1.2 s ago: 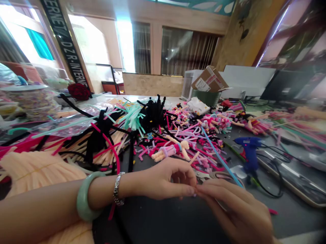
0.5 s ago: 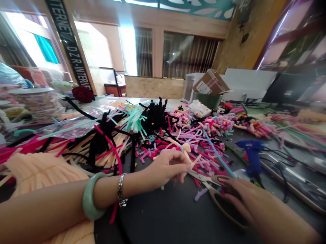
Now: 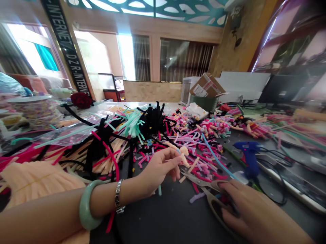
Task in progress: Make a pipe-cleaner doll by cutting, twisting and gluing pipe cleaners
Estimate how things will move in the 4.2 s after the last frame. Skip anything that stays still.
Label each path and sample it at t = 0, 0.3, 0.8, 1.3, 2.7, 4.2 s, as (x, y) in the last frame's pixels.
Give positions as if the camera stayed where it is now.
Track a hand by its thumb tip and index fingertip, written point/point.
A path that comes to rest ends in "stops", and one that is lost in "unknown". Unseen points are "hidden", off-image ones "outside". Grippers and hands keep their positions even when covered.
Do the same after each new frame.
beige-handled scissors: (209, 189) (212, 180) (211, 180) (208, 183) (206, 179) (209, 209)
small cream pipe-cleaner piece: (182, 157) (177, 153) (181, 159) (179, 161) (187, 169) (199, 198)
left hand: (184, 157)/(180, 163) (179, 152)/(175, 157) (184, 159)/(179, 165) (188, 164)/(183, 170) (187, 171)/(183, 173) (197, 200)/(196, 199)
right hand: (227, 203)/(218, 193) (222, 194)/(220, 184) (214, 207)/(214, 180) (207, 198)/(207, 193) (209, 188)/(209, 189) (210, 204)/(203, 202)

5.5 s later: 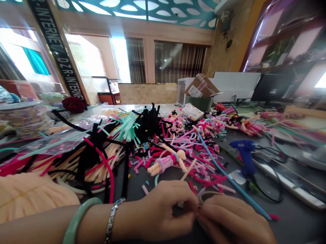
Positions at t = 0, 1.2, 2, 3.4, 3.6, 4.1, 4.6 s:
blue hot glue gun: (245, 152) (245, 152) (241, 151) (243, 149) (242, 149) (243, 152) (245, 142)
small cream pipe-cleaner piece: hidden (195, 198) (191, 179) (190, 177) (190, 177) (192, 181) (194, 184)
left hand: (192, 214)/(195, 219) (190, 199)/(193, 205) (189, 180)/(188, 184) (189, 179)/(188, 182) (189, 179)/(188, 182) (189, 182)/(189, 186) (190, 185)/(190, 188)

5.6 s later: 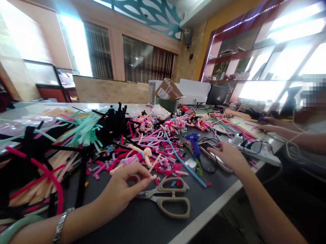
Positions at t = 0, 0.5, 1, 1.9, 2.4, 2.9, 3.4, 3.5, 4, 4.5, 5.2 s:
right hand: (206, 148)/(213, 149) (211, 157)/(217, 150) (212, 155)/(217, 147) (228, 148)/(228, 161) (224, 149)/(217, 152) (226, 147)/(221, 155) (229, 144)/(231, 160) (230, 144)/(231, 160) (230, 144)/(233, 160) (223, 149)/(223, 154) (210, 156)/(204, 155)

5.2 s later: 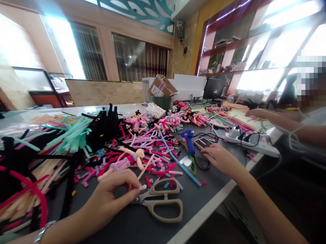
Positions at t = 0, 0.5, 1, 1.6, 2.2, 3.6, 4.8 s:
right hand: (206, 153)/(200, 152) (232, 148)/(229, 148) (237, 154)/(235, 155) (229, 149)/(226, 148) (232, 152)/(227, 153) (233, 153)/(227, 154) unknown

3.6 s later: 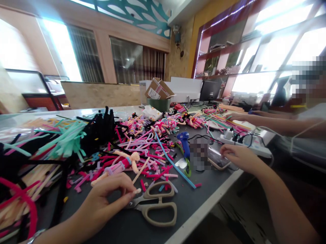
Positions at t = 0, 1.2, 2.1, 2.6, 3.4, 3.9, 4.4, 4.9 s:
small cream pipe-cleaner piece: (138, 191) (138, 192) (138, 192) (141, 195) (138, 204) (139, 204) (139, 203) (142, 204)
left hand: (132, 191)/(134, 197) (131, 192)/(133, 198) (131, 192)/(133, 198) (136, 195)/(135, 202) (136, 203)/(135, 208) (135, 208)/(133, 216) (136, 205)/(132, 216) (137, 204)/(138, 212)

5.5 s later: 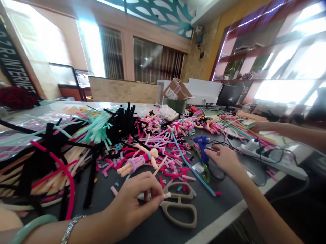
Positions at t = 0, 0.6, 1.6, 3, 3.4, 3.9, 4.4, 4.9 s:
blue hot glue gun: (202, 144) (202, 139) (202, 159) (192, 170) stops
small cream pipe-cleaner piece: (168, 195) (168, 198) (155, 169) (155, 173) stops
left hand: (161, 195)/(161, 202) (162, 197)/(161, 203) (150, 171)/(148, 178) (153, 173)/(149, 179) stops
right hand: (206, 149)/(210, 151) (199, 147)/(205, 151) (196, 172)/(193, 167) (189, 183)/(189, 184) (188, 183)/(188, 184) stops

